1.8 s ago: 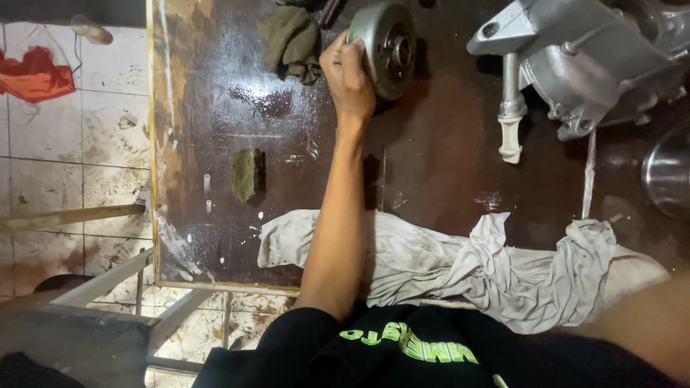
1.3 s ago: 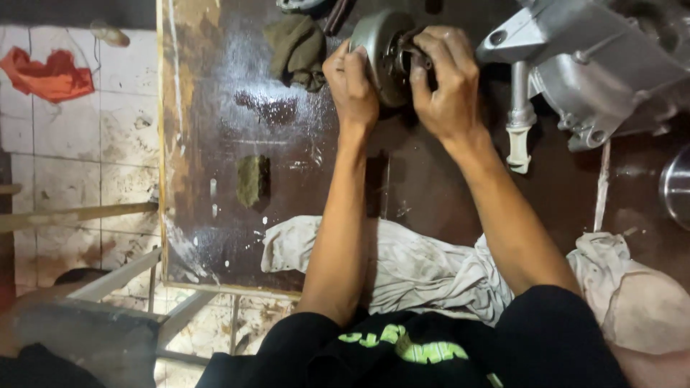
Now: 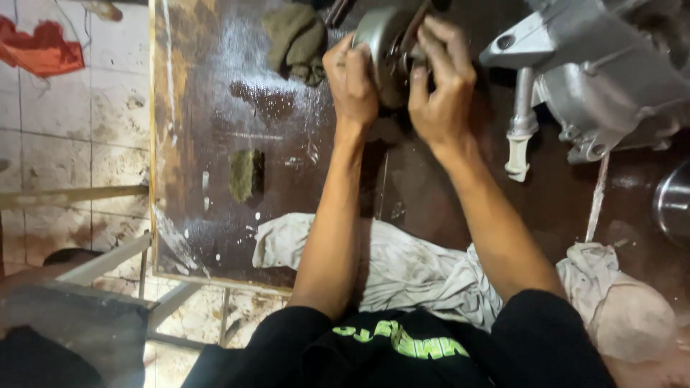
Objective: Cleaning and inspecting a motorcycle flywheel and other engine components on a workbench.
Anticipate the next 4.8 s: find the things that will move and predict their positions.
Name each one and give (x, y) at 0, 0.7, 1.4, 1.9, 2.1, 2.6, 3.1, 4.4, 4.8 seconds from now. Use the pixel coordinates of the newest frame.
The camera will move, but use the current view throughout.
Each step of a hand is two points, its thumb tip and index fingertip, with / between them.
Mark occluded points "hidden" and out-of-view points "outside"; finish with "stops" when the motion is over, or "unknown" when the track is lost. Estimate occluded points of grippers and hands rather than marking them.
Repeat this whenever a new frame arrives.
round metal flywheel: (386, 56) (389, 50) (388, 49) (396, 43) (394, 47) (393, 47) (392, 51) (389, 62) (394, 63)
folded brown sandpaper: (413, 30) (400, 56) (418, 17) (419, 21) (421, 28) (415, 38) (413, 47) (401, 73) (431, 37)
left hand: (359, 46)/(373, 57) (362, 46)/(365, 51) (357, 41)/(374, 48) (357, 41)/(372, 48) (361, 42)/(375, 55) (366, 45)/(372, 61) (370, 48)/(373, 57) (372, 56)/(379, 61) (371, 59)/(377, 64)
right hand: (412, 75)/(413, 44) (406, 95)/(407, 54) (420, 54)/(422, 19) (423, 60)/(424, 22) (431, 63)/(430, 26) (425, 75)/(427, 38) (426, 79)/(425, 46) (410, 97)/(413, 60) (418, 73)/(420, 53)

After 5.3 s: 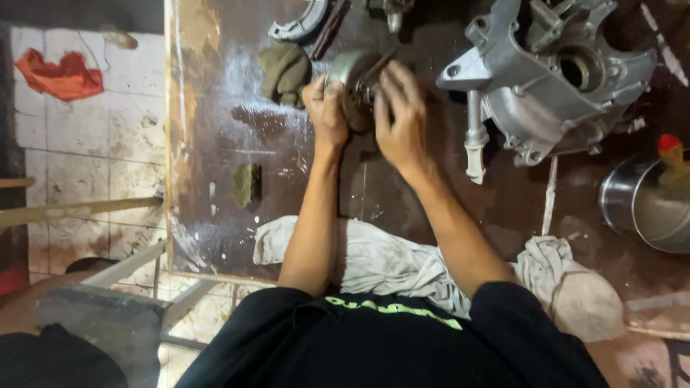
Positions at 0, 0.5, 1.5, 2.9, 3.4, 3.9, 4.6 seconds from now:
folded brown sandpaper: (377, 67) (356, 86) (362, 94) hidden (362, 101) (368, 84) hidden
left hand: (336, 83)/(346, 85) (329, 85)/(335, 88) (331, 81)/(342, 86) (328, 77)/(339, 92) (328, 77)/(338, 97) (328, 79)/(339, 96) (336, 80)/(347, 92)
right hand: (373, 105)/(375, 78) (363, 118)/(363, 88) (375, 107)/(372, 87) (368, 135)/(360, 107) (374, 116)/(372, 89) (369, 112)/(370, 90) (369, 95)/(370, 87)

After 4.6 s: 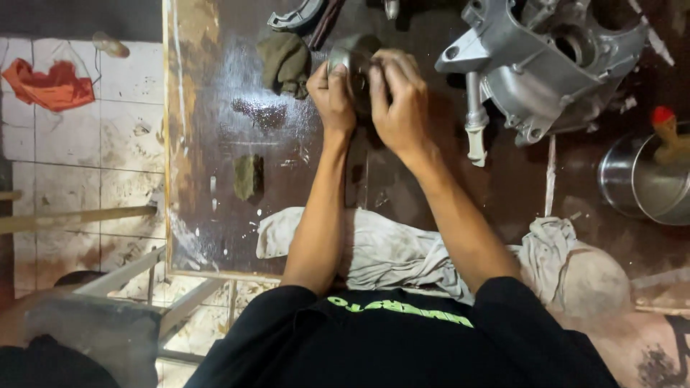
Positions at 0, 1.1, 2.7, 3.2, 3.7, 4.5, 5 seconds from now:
round metal flywheel: (357, 73) (366, 71) (366, 75) (369, 78) (371, 76) (376, 77) (378, 81)
left hand: (341, 59)/(352, 72) (351, 62)/(360, 60) (339, 61)/(350, 73) (353, 66)/(355, 65) (340, 67)/(349, 66) (342, 68)/(366, 50) (337, 66)/(367, 55)
right hand: (377, 65)/(377, 58) (393, 64)/(390, 51) (615, 155)/(632, 146) unknown

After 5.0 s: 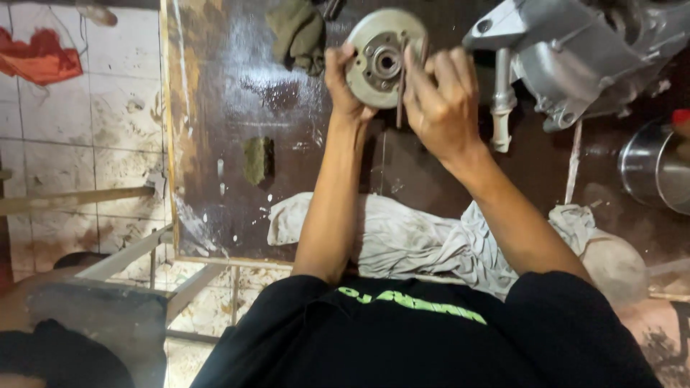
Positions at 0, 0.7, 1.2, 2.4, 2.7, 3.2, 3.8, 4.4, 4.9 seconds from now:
round metal flywheel: (386, 58) (397, 46) (387, 43) (390, 53) (389, 48) (383, 50) (374, 44) (383, 43) (383, 44)
folded brown sandpaper: (404, 84) (434, 40) (474, 63) (418, 70) (387, 75) (388, 79) (402, 29) (407, 38) (451, 40)
left hand: (342, 41)/(375, 28) (354, 47)/(386, 21) (335, 38)/(393, 11) (338, 37)/(393, 18) (338, 38)/(384, 25) (333, 43)/(378, 15) (330, 52)/(367, 25) (346, 66)/(356, 44) (341, 56)/(367, 15)
right hand: (423, 64)/(412, 33) (429, 41)/(446, 13) (442, 88)/(473, 32) (443, 68)/(437, 47) (416, 74)/(412, 62) (387, 100)/(406, 70) (375, 94)/(402, 59) (412, 61)/(417, 49) (415, 60)/(422, 54)

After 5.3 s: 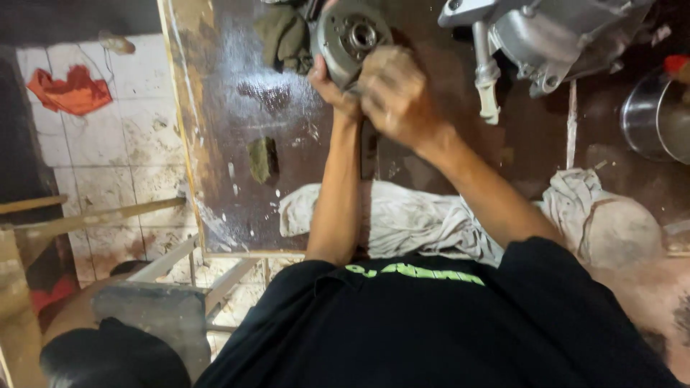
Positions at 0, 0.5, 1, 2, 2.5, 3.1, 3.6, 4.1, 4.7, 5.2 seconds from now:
round metal flywheel: (351, 43) (346, 38) (351, 25) (332, 41) (342, 46) (346, 52) (343, 47) (368, 36) (331, 39) (320, 9)
folded brown sandpaper: (358, 82) (373, 38) (369, 5) (348, 35) (357, 55) (371, 62) (371, 62) (371, 62) (382, 28) (389, 6)
left hand: (310, 58)/(339, 15) (306, 54)/(332, 5) (303, 43)/outside (285, 50)/outside (293, 56)/(326, 19) (299, 70)/(336, 38) (297, 54)/(337, 17) (368, 49)/(332, 34) (285, 48)/outside (264, 21)/outside
right hand: (375, 69)/(376, 62) (382, 65)/(380, 49) (386, 40)/(385, 26) (384, 56)/(394, 22) (391, 86)/(398, 62) (450, 114)/(454, 101) (454, 117)/(459, 107) (377, 91)/(387, 81) (396, 53)/(409, 43) (409, 22)/(411, 1)

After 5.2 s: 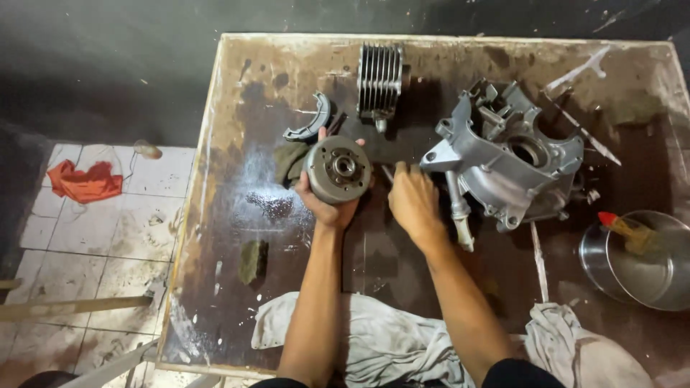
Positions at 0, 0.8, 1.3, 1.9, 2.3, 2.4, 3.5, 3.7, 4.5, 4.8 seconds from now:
folded brown sandpaper: (388, 175) (366, 170) (346, 177) (349, 183) (347, 182) (349, 185) (363, 159) (357, 160) (366, 168) (367, 158)
left hand: (299, 172)/(324, 132) (298, 173)/(324, 134) (298, 168)/(325, 129) (302, 166)/(325, 133) (304, 161)/(329, 133) (305, 161)/(332, 134) (322, 164)/(347, 137) (324, 164)/(348, 135) (321, 165)/(347, 138) (332, 166)/(353, 137)
right hand: (401, 186)/(402, 174) (367, 183)/(365, 155) (338, 201)/(349, 181) (339, 204)/(351, 179) (338, 208)/(353, 182) (338, 210)/(351, 184) (353, 187)/(361, 169) (351, 190)/(356, 173) (367, 190)/(365, 175) (362, 192)/(363, 174)

